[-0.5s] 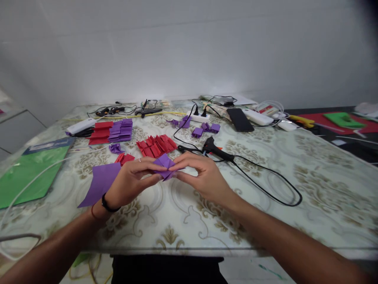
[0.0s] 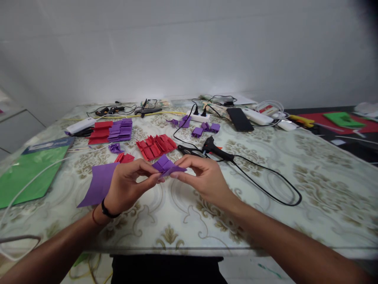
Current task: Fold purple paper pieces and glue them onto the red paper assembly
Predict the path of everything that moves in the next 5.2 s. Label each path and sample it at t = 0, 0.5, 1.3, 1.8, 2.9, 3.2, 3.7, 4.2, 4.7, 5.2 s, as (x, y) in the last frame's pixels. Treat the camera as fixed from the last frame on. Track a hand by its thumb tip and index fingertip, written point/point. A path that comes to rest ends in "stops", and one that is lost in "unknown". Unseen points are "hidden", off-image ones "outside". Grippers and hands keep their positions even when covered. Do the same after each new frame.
folded purple paper piece: (166, 166) (166, 165) (167, 162) (166, 168) (170, 188) (168, 186) (162, 181) (164, 170) (166, 174) (163, 174)
left hand: (161, 176)/(160, 176) (161, 173)/(153, 175) (163, 169)/(160, 178) (162, 174)/(166, 172) (163, 187)/(174, 176) (162, 189)/(175, 177) (164, 186)/(167, 184) (167, 173)/(167, 182) (169, 178)/(166, 190) (168, 179)/(164, 193)
right hand: (169, 174)/(172, 174) (169, 172)/(174, 172) (171, 170)/(178, 169) (171, 175)/(175, 176) (177, 181)/(175, 182) (176, 183)/(173, 181) (173, 186)/(173, 188) (167, 174)/(173, 181) (165, 182)/(170, 183) (168, 179)/(178, 178)

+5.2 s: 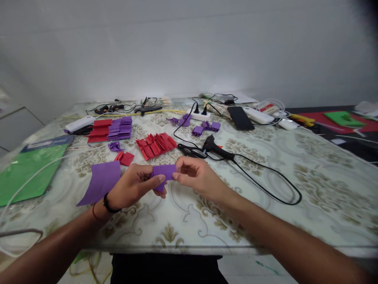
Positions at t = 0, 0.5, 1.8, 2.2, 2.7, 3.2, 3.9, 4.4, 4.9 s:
folded purple paper piece: (164, 173) (166, 178) (167, 171) (169, 173) (172, 175) (168, 167) (169, 165) (163, 170) (163, 176)
left hand: (168, 177)/(164, 191) (169, 184)/(164, 196) (167, 181)/(165, 170) (170, 185)/(164, 173) (171, 187)/(164, 176) (167, 179)/(161, 172) (163, 172)/(161, 163) (155, 159)/(155, 163) (161, 168)/(156, 162)
right hand: (168, 178)/(178, 177) (171, 185)/(173, 183) (172, 181)/(167, 179) (172, 183)/(169, 183) (172, 187)/(175, 186) (178, 178)/(180, 177) (171, 175)/(170, 158) (174, 177)/(171, 182) (177, 182)/(170, 181)

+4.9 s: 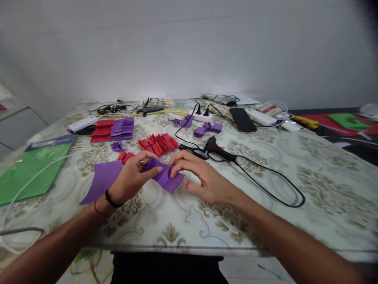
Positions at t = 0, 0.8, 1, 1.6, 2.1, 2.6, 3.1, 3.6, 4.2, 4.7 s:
folded purple paper piece: (165, 176) (166, 177) (167, 177) (159, 171) (161, 177) (160, 176) (172, 176) (181, 184) (180, 183) (185, 183)
left hand: (164, 168)/(159, 163) (162, 171)/(167, 162) (163, 175)/(168, 167) (154, 167)/(155, 164) (165, 173)/(165, 165) (165, 176)/(165, 165) (164, 174)/(164, 167) (168, 177)/(174, 171) (170, 183)/(170, 172) (163, 178)/(168, 183)
right hand: (179, 182)/(173, 181) (176, 174)/(172, 175) (176, 170)/(173, 172) (166, 182)/(171, 175) (174, 175)/(164, 175) (166, 181)/(166, 180) (174, 174)/(177, 157) (177, 173)/(171, 168) (178, 173)/(172, 167) (179, 174)/(177, 164)

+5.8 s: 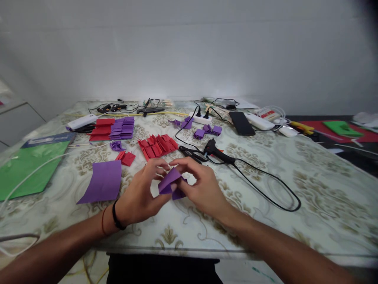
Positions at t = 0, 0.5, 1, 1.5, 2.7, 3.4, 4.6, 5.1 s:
folded purple paper piece: (171, 182) (171, 178) (168, 176) (165, 178) (178, 192) (173, 178) (166, 171) (163, 170)
left hand: (171, 188)/(172, 168) (156, 175)/(166, 169) (164, 171)/(168, 172) (161, 175)/(165, 167) (157, 184)/(177, 178) (168, 176)/(176, 164) (165, 169)/(163, 162) (161, 168)/(158, 157)
right hand: (173, 175)/(169, 166) (176, 176)/(167, 171) (174, 175)/(168, 170) (173, 176)/(166, 169) (172, 182)/(168, 178) (180, 177)/(172, 166) (170, 171)/(169, 165) (171, 169)/(169, 172)

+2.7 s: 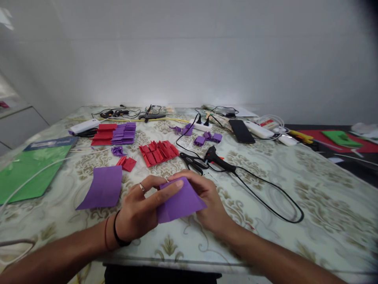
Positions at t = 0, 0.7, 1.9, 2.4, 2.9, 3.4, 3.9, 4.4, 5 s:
folded purple paper piece: (179, 200) (174, 185) (168, 178) (165, 177) (167, 174) (158, 187) (155, 190) (153, 190) (169, 178)
left hand: (158, 191)/(178, 186) (170, 184)/(177, 172) (166, 176)/(165, 168) (163, 175)/(160, 164) (158, 181)/(166, 157) (160, 181)/(169, 170) (162, 183)/(166, 181) (162, 185)/(165, 181) (160, 176)/(166, 167)
right hand: (174, 190)/(170, 185) (181, 184)/(174, 173) (171, 178)/(170, 172) (173, 176)/(170, 179) (177, 171)/(174, 180) (167, 183)/(165, 190) (162, 195)/(158, 198) (162, 196)/(160, 201) (175, 173)/(181, 182)

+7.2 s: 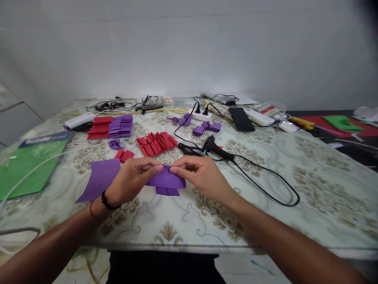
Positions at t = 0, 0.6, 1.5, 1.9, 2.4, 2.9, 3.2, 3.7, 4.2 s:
folded purple paper piece: (167, 180) (167, 175) (165, 165) (165, 164) (166, 163) (164, 174) (164, 174) (164, 184) (161, 182)
left hand: (165, 167)/(166, 172) (168, 177)/(166, 173) (162, 168)/(159, 155) (167, 171)/(160, 159) (161, 161)/(161, 165) (167, 182)/(165, 184) (169, 182)/(167, 189) (173, 190)/(167, 199) (172, 180)/(169, 185)
right hand: (169, 169)/(169, 172) (168, 173)/(173, 176) (169, 171)/(168, 160) (167, 168)/(166, 167) (173, 162)/(167, 166) (171, 165)/(177, 183) (165, 172)/(178, 187) (167, 172)/(178, 187) (167, 176)/(176, 187)

